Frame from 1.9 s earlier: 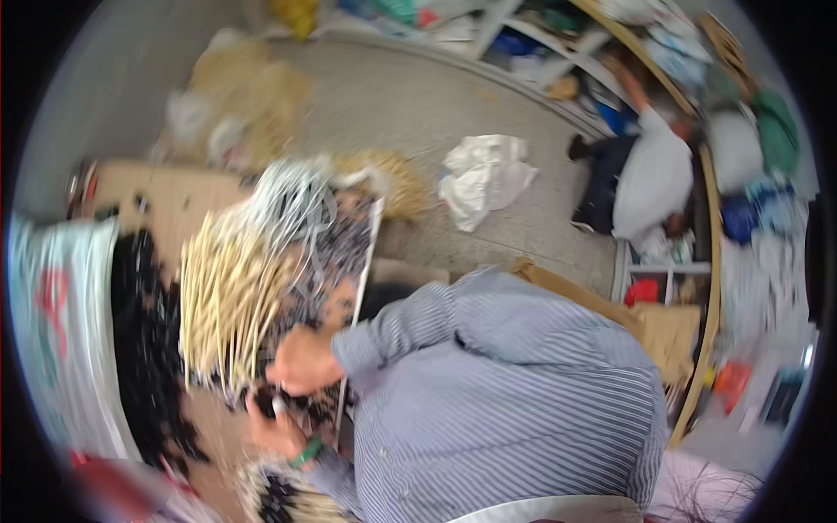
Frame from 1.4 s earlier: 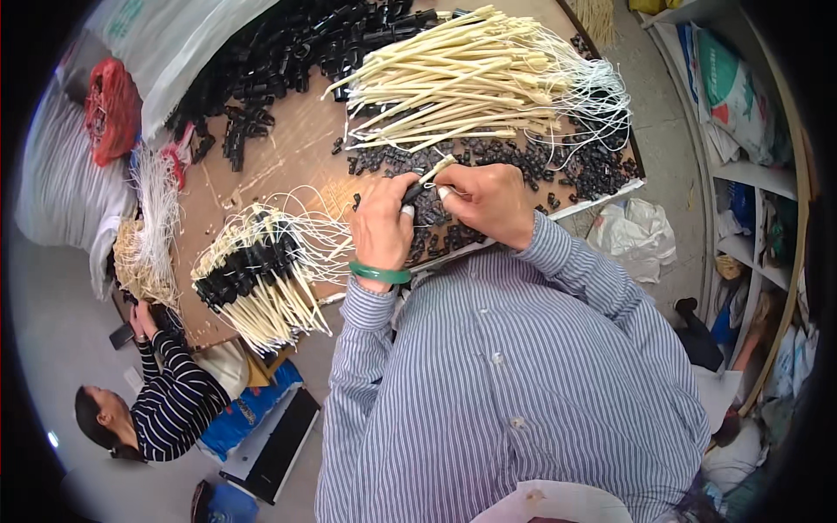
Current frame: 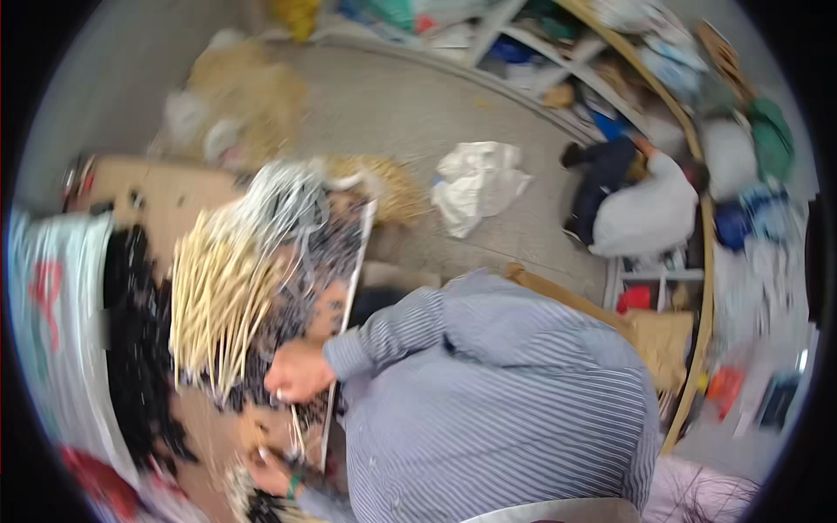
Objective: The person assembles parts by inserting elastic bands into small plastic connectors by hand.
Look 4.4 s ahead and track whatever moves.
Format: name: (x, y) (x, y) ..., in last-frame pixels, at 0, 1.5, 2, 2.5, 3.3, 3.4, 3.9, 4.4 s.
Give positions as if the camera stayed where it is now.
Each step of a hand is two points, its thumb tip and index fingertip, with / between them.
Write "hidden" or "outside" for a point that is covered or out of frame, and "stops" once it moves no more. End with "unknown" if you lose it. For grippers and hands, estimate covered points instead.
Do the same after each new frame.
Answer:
cream plastic stem with cord and black connector: hidden (262, 376) (259, 381) (278, 361) (289, 376) (281, 377) (273, 409) outside
left hand: (258, 445)/(250, 447) (267, 381)/(254, 368) (251, 379)/(245, 369) (290, 356)/(274, 335) (302, 373)/(282, 357) (292, 375)/(272, 357) (286, 417)/(264, 407) (257, 520)/outside
right hand: (285, 392)/(288, 387) (271, 372)/(279, 363) (280, 379)/(287, 361) (305, 350)/(285, 343) (301, 377)/(301, 352) (297, 378)/(295, 352) (315, 359)/(311, 358) (337, 424)/(324, 422)

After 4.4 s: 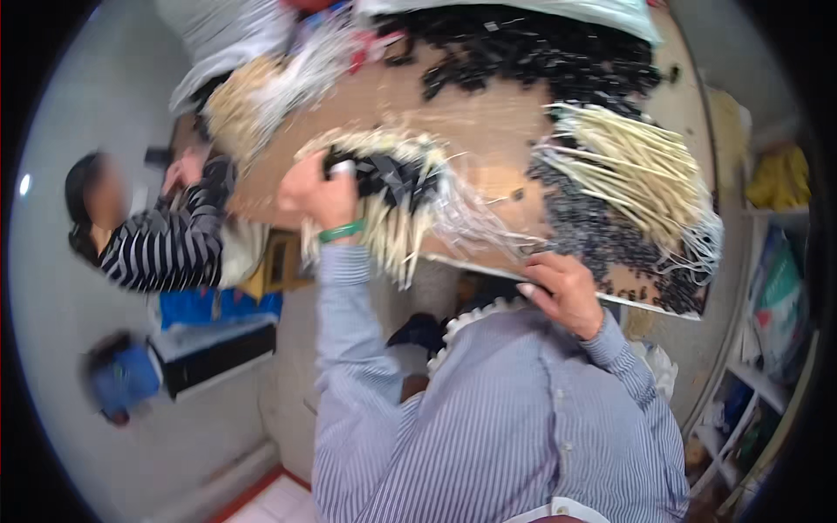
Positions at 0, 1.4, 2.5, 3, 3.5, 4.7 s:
cream plastic stem with cord and black connector: hidden (548, 197) (554, 204) (556, 213) (554, 205) (553, 251)
left hand: (339, 168)/(327, 150) (532, 182)/(557, 180) (559, 217)/(561, 204) (534, 221)/(558, 201) (551, 222)/(563, 200) (554, 235)/(564, 229)
right hand: (527, 288)/(528, 274) (569, 225)/(563, 200) (568, 233)/(578, 221) (581, 226)/(580, 221) (570, 232)/(572, 227) (566, 239)/(564, 226)

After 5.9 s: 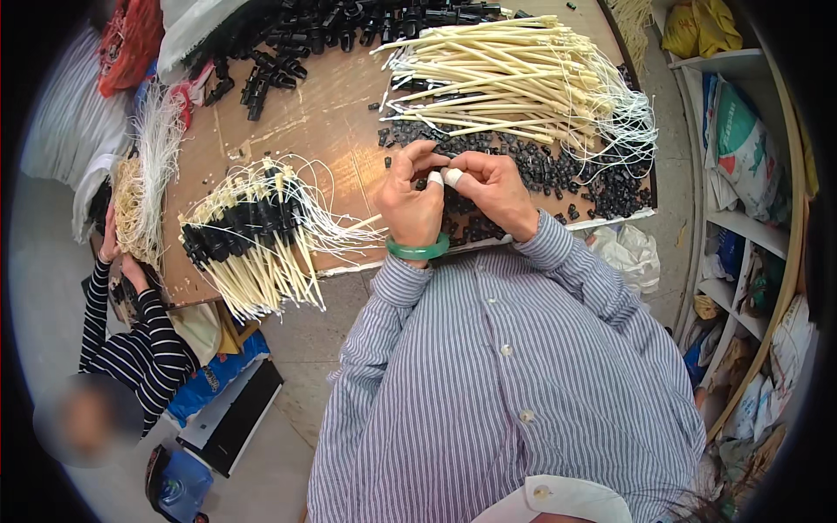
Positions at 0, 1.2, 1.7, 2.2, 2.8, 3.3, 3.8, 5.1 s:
cream plastic stem with cord and black connector: (454, 205) (444, 185) (241, 228) hidden hidden hidden hidden hidden
handful of black tubular connectors: (277, 68) (277, 68) (277, 68) (276, 78) (364, 84) stops
cream plastic stem with white cord: hidden hidden hidden hidden (486, 129) (453, 138) (467, 160) (442, 166)
black tubular connector: hidden hidden hidden hidden (369, 128) (378, 132) (406, 159) (432, 178)
left hand: (433, 174)/(426, 142) (437, 193)/(438, 176) (264, 231)/(252, 221) (281, 85)/(263, 64) (345, 131)/(342, 100) (375, 148)/(370, 125) (397, 154)/(413, 133) (418, 192)/(432, 157)
right hand: (447, 179)/(444, 177) (450, 190)/(454, 174) (447, 153)/(450, 144) (456, 187)/(451, 171) (526, 136)/(519, 126) (477, 153)/(478, 143) (507, 156)/(513, 145) (453, 176)/(450, 167)

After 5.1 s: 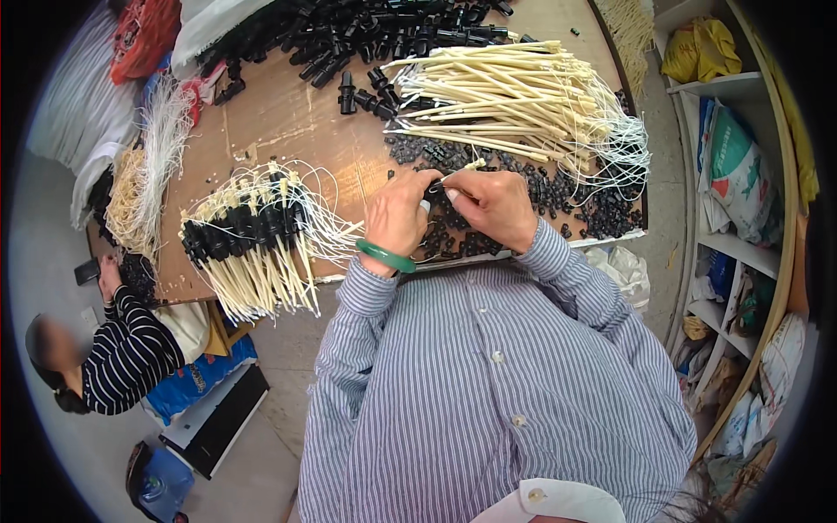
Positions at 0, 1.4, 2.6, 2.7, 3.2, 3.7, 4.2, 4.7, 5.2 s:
cream plastic stem with white cord: (442, 180) (455, 212) (449, 218) (448, 219) (461, 210) (449, 191) (428, 197) (411, 209) (317, 215)
black tubular connector: (432, 191) (455, 216) (449, 220) (448, 220) (469, 202) (440, 196) (427, 199) (406, 213) (320, 213)
left hand: (417, 204)/(433, 171) (435, 197)/(450, 183) (433, 188)/(436, 161) (430, 188)/(434, 163) (442, 205)/(451, 174) (441, 206)/(445, 178) (423, 210)/(426, 185) (402, 221)/(404, 195) (311, 226)/(306, 206)
right hand: (452, 190)/(449, 182) (454, 188)/(448, 182) (449, 189)/(446, 182) (448, 192)/(447, 184) (494, 182)/(474, 166) (487, 210)/(453, 191) (446, 208)/(438, 191) (434, 223)/(419, 210) (401, 216)/(389, 204)

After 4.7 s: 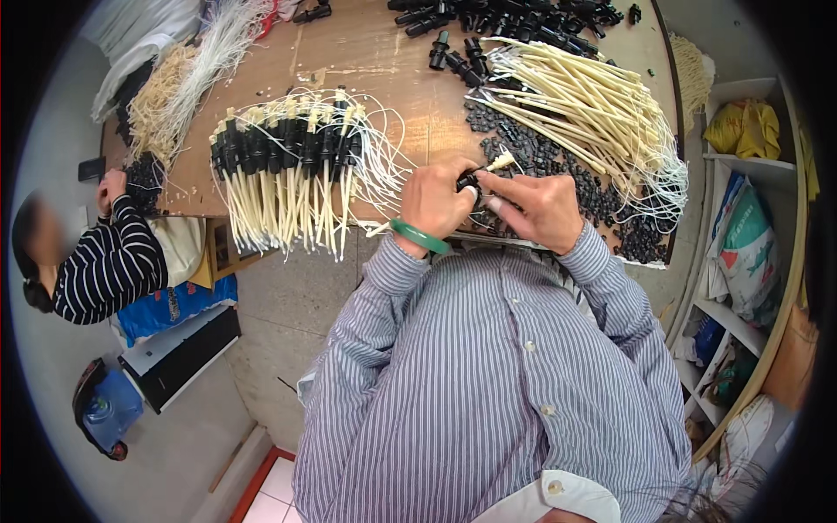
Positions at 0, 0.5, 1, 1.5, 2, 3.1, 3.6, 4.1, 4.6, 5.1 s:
cream plastic stem with white cord: (473, 178) (387, 150) (348, 172) hidden hidden hidden hidden hidden hidden hidden
black tubular connector: (468, 180) (388, 150) (349, 144) hidden hidden hidden hidden hidden hidden hidden
cream plastic stem with white cord: hidden hidden hidden (530, 145) (509, 155) (504, 146) (502, 177) (491, 181) (498, 175) (513, 182)
black tubular connector: (439, 51) (439, 51) (439, 51) (440, 78) (487, 150) (484, 152) (489, 176) (500, 180) (508, 174) (513, 183)
left hand: (462, 187)/(470, 163) (375, 159)/(379, 137) (322, 124)/(313, 90) (422, 83)/(439, 64) (478, 132)/(494, 125) (464, 163)/(490, 138) (490, 186)/(506, 157) (456, 115)/(464, 105) (456, 109)/(464, 94) (512, 154)/(518, 142)
right hand: (495, 197)/(487, 179) (476, 176)/(468, 161) (503, 165)/(502, 151) (571, 156)/(579, 152) (526, 182)/(512, 153) (521, 167)/(519, 160) (506, 185)/(503, 172) (516, 178)/(515, 174) (526, 171)/(524, 168) (522, 156)/(516, 155)

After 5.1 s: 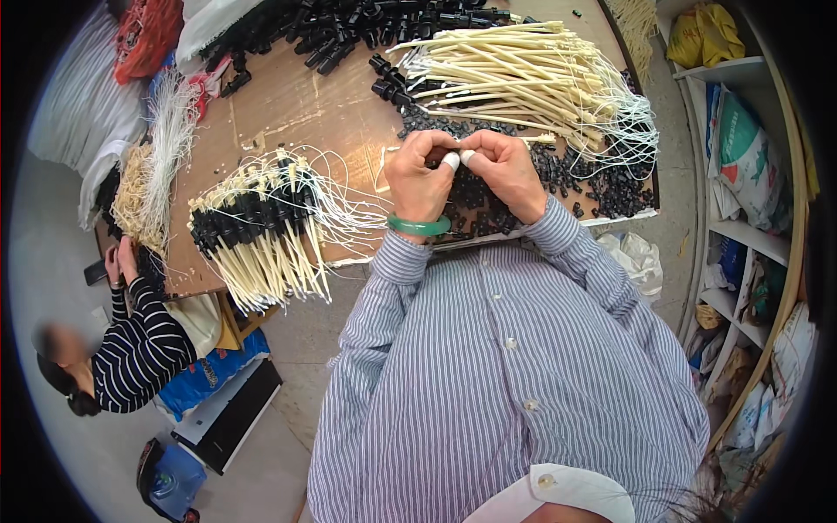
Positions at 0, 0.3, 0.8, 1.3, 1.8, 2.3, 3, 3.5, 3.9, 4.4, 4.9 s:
cream plastic stem with white cord: (460, 183) (456, 183) (458, 166) (451, 174) (313, 202) (331, 202) stops
black tubular connector: (463, 183) (459, 183) (457, 168) (454, 173) (312, 192) (330, 190) stops
cream plastic stem with white cord: (494, 140) (494, 140) (494, 140) (494, 140) (494, 140) (476, 128) (450, 165) (421, 150) (428, 158) (436, 181) (441, 188)
black tubular connector: hidden hidden hidden (388, 92) (388, 92) (372, 113) (399, 135) (420, 153) (423, 164) (429, 180) (450, 183)
left hand: (451, 155)/(452, 142) (448, 158)/(448, 144) (458, 181)/(464, 146) (438, 183)/(442, 164) (351, 170)/(328, 144) (377, 120)/(377, 101) (467, 175)/(489, 157) (439, 160)/(434, 141) (420, 176)/(429, 149) (434, 182)/(441, 148) (395, 141)/(400, 117)
right hand: (462, 153)/(457, 154) (460, 160)/(461, 156) (489, 154)/(475, 144) (453, 182)/(456, 163) (436, 213)/(435, 191) (508, 145)/(506, 137) (486, 149)/(484, 139) (451, 180)/(450, 168) (462, 164)/(459, 157) (454, 180)/(458, 168) (464, 168)/(461, 165)

